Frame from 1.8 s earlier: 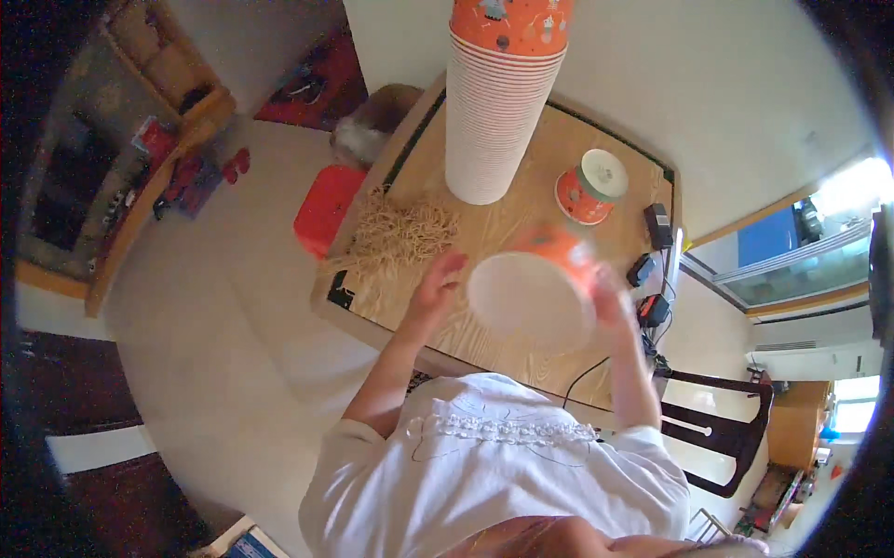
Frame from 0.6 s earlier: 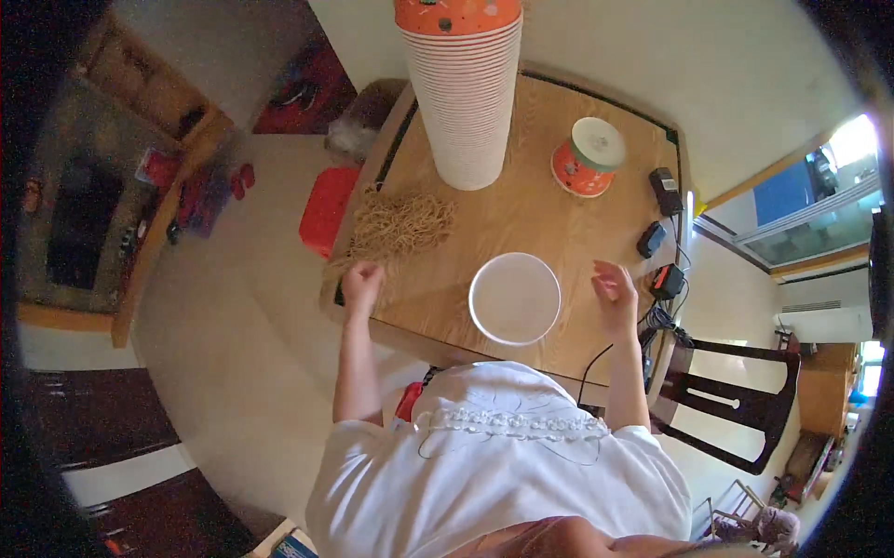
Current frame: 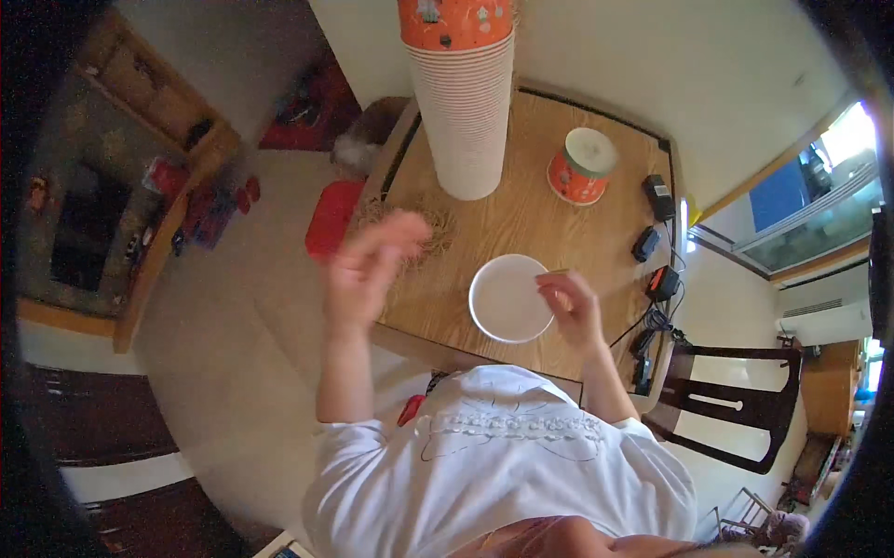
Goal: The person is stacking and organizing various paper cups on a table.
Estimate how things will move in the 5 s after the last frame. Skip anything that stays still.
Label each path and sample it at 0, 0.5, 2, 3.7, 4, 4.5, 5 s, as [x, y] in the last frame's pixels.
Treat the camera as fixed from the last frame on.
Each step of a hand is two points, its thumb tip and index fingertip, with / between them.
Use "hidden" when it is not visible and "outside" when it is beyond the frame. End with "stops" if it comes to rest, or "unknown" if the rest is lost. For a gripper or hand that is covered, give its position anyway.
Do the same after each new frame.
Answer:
orange paper bucket with white inside: [511, 299] [511, 299] [511, 299] [514, 313] [540, 327] stops
piece of tan twine: [405, 258] [472, 292] [516, 294] [525, 264] [527, 275] [486, 289] [487, 292]
left hand: [389, 249]/[400, 232] [472, 293]/[472, 287] [520, 297]/[519, 291] [518, 268]/[520, 264] [532, 284]/[528, 281] [539, 277]/[535, 277] [538, 279]/[534, 279]
right hand: [545, 293]/[541, 283] [485, 302]/[490, 270] [530, 293]/[530, 293] [545, 260]/[544, 260] [542, 264]/[541, 262] [538, 271]/[531, 264] [542, 266]/[548, 269]

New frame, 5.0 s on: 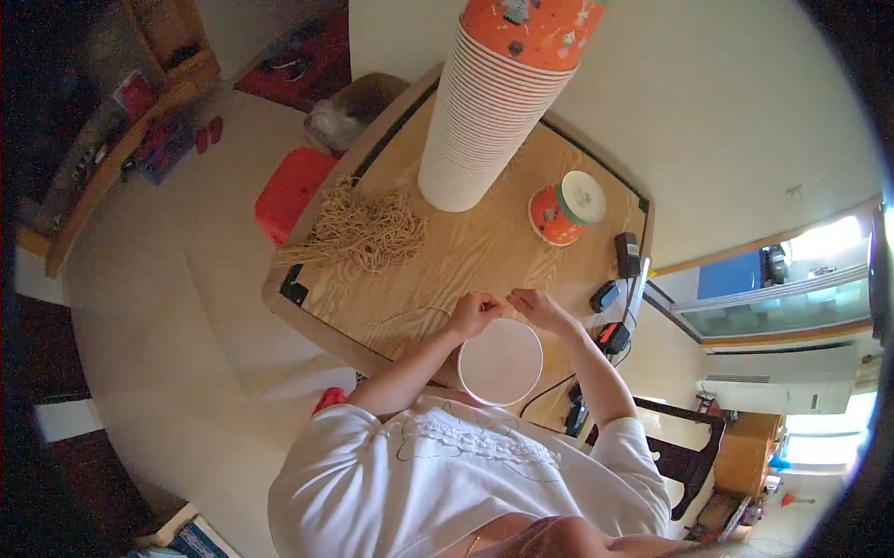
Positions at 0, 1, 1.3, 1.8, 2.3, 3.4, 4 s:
piece of tan twine: [447, 311] [496, 307] [491, 306] [492, 303] [488, 303] [489, 300] [478, 307]
left hand: [501, 310]/[496, 310] [496, 311]/[496, 309] [493, 302]/[492, 306] [488, 306]/[487, 307] [486, 305]/[487, 301] [482, 306]/[481, 303] [471, 301]/[471, 297]
right hand: [510, 300]/[513, 303] [507, 307]/[507, 306] [502, 309]/[502, 308] [508, 310]/[504, 303] [494, 309]/[494, 307] [490, 306]/[496, 296] [489, 310]/[494, 300]

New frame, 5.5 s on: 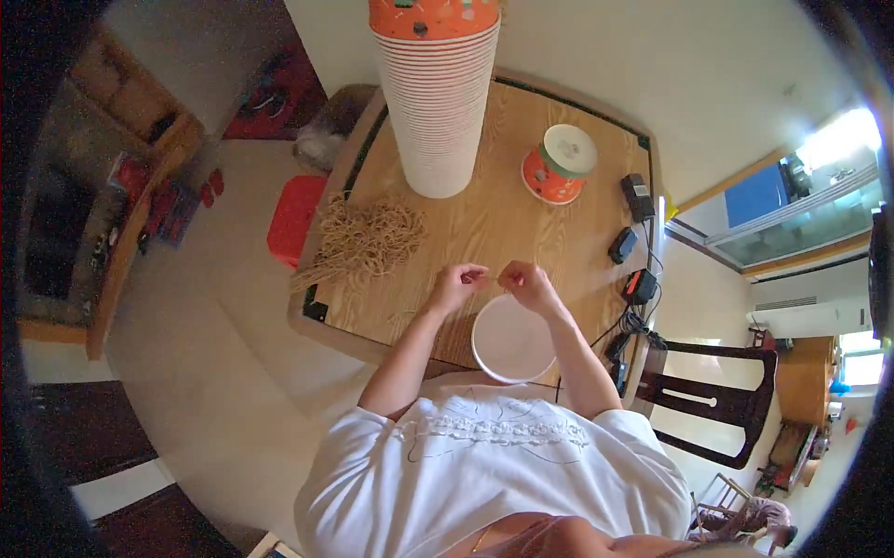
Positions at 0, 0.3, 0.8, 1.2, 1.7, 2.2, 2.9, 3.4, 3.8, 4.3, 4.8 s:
orange paper bucket with white inside: [514, 338] [513, 337] [519, 336] [517, 337] [518, 343] [517, 342] [512, 339] [484, 324] [485, 340] [478, 333] [496, 324]
piece of tan twine: [492, 278] [489, 277] [501, 273] [488, 276] [505, 288] [505, 295] [482, 298] [530, 319] [464, 288] [526, 278] [520, 313]
left hand: [484, 278]/[485, 273] [484, 276]/[483, 274] [498, 272]/[496, 271] [486, 265]/[484, 265] [502, 289]/[503, 285] [502, 300]/[501, 295] [477, 289]/[479, 284] [460, 314]/[454, 285] [465, 329]/[453, 303] [443, 321]/[440, 309] [489, 306]/[496, 321]
right hand: [501, 279]/[504, 278] [499, 281]/[502, 280] [505, 270]/[507, 279] [501, 293]/[507, 295] [510, 294]/[511, 300] [515, 301]/[510, 293] [522, 296]/[518, 289] [529, 327]/[528, 323] [505, 288]/[504, 278] [528, 260]/[530, 261] [499, 327]/[501, 326]

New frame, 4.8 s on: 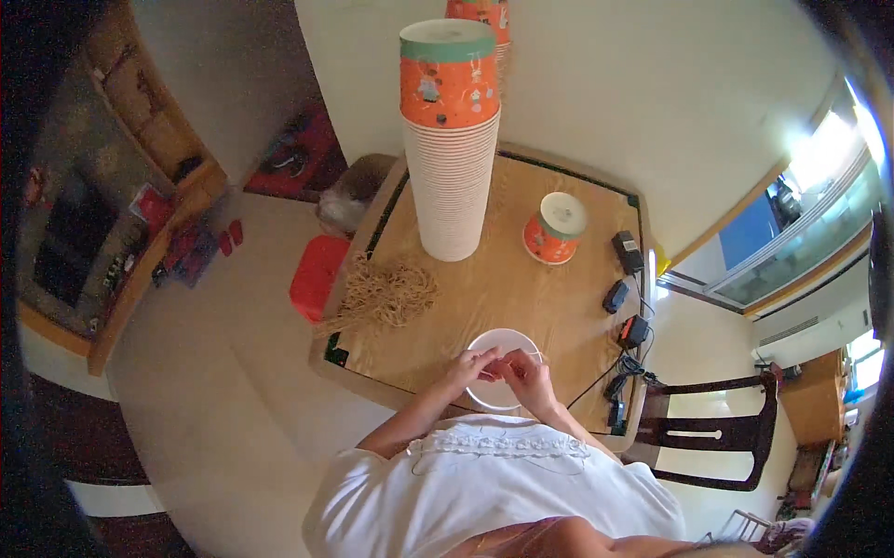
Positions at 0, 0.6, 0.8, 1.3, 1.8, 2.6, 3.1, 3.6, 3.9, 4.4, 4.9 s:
orange paper bucket with white inside: [503, 368] [503, 368] [503, 368] [483, 361] [460, 370] [460, 370] [460, 370] [460, 370] [460, 370] [460, 370] [455, 380]
piece of tan twine: [522, 354] [436, 370] [448, 387] [389, 378] [455, 367] [476, 376] [486, 361] [494, 361] [491, 356] [496, 354] [439, 394]
left hand: [495, 349]/[502, 364] [411, 329]/[427, 333] [404, 334]/[419, 337] [337, 345]/[347, 337] [466, 368]/[472, 368] [473, 377]/[475, 372] [483, 364]/[482, 361] [492, 363]/[490, 357] [488, 359]/[486, 357] [492, 356]/[491, 353] [482, 360]/[480, 359]
right hand: [504, 366]/[506, 365] [469, 378]/[469, 366] [506, 335]/[507, 316] [523, 372]/[526, 343] [506, 377]/[514, 348] [494, 377]/[487, 376] [500, 361]/[500, 352] [501, 358]/[501, 358] [501, 356]/[499, 355] [506, 356]/[507, 357] [500, 372]/[502, 355]

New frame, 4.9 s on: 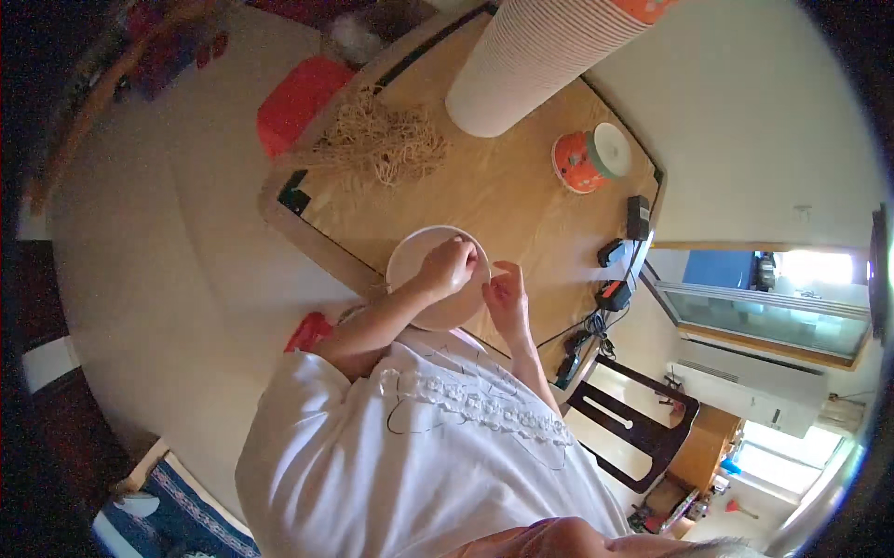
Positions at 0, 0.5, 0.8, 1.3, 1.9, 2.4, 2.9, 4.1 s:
orange paper bucket with white inside: [439, 278] [438, 281] [438, 280] [438, 281] [440, 279] [448, 278] [488, 298] [490, 301]
piece of tan twine: [408, 285] [407, 287] [406, 284] [408, 282] [412, 282] [500, 248] [495, 248] [499, 236]
left hand: [472, 263]/[469, 261] [472, 268]/[468, 267] [474, 269]/[469, 266] [474, 271]/[469, 267] [480, 268]/[477, 267] [489, 245]/[483, 243] stops
right hand: [487, 285]/[497, 267] [499, 279]/[496, 269] [495, 279]/[492, 268] [496, 281]/[491, 269] [495, 279]/[491, 270] [504, 259]/[503, 259] [510, 239]/[509, 237] [512, 224]/[509, 222]

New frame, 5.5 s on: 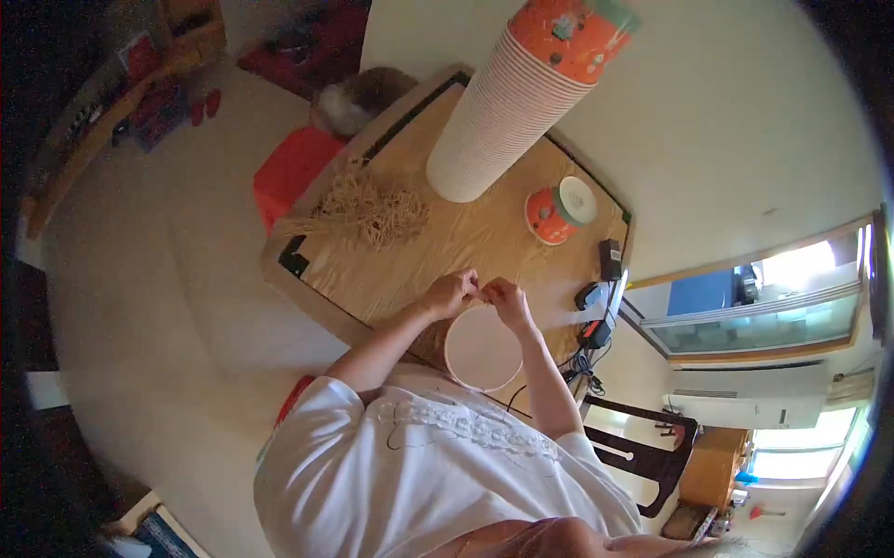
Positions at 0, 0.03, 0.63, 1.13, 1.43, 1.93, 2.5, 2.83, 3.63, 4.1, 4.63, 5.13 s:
piece of tan twine: [479, 290] [479, 290] [474, 296] [470, 295] stops
left hand: [473, 303]/[479, 298] [474, 304]/[479, 300] [472, 294]/[474, 299] [468, 292]/[470, 297] [468, 293]/[470, 297] [461, 289]/[466, 292] [463, 292]/[466, 292] [466, 294]/[465, 291] [452, 294]/[453, 294] [461, 298]/[460, 294] [459, 298]/[459, 290] [471, 303]/[463, 293]
right hand: [488, 290]/[486, 292] [488, 290]/[487, 292] [480, 294]/[480, 295] [478, 298]/[479, 298] [475, 296]/[479, 295] [475, 305]/[474, 297] [473, 297]/[472, 296] [472, 295]/[474, 295] [469, 299]/[476, 289] [472, 300]/[476, 291] [468, 302]/[469, 299] [470, 299]/[472, 298]

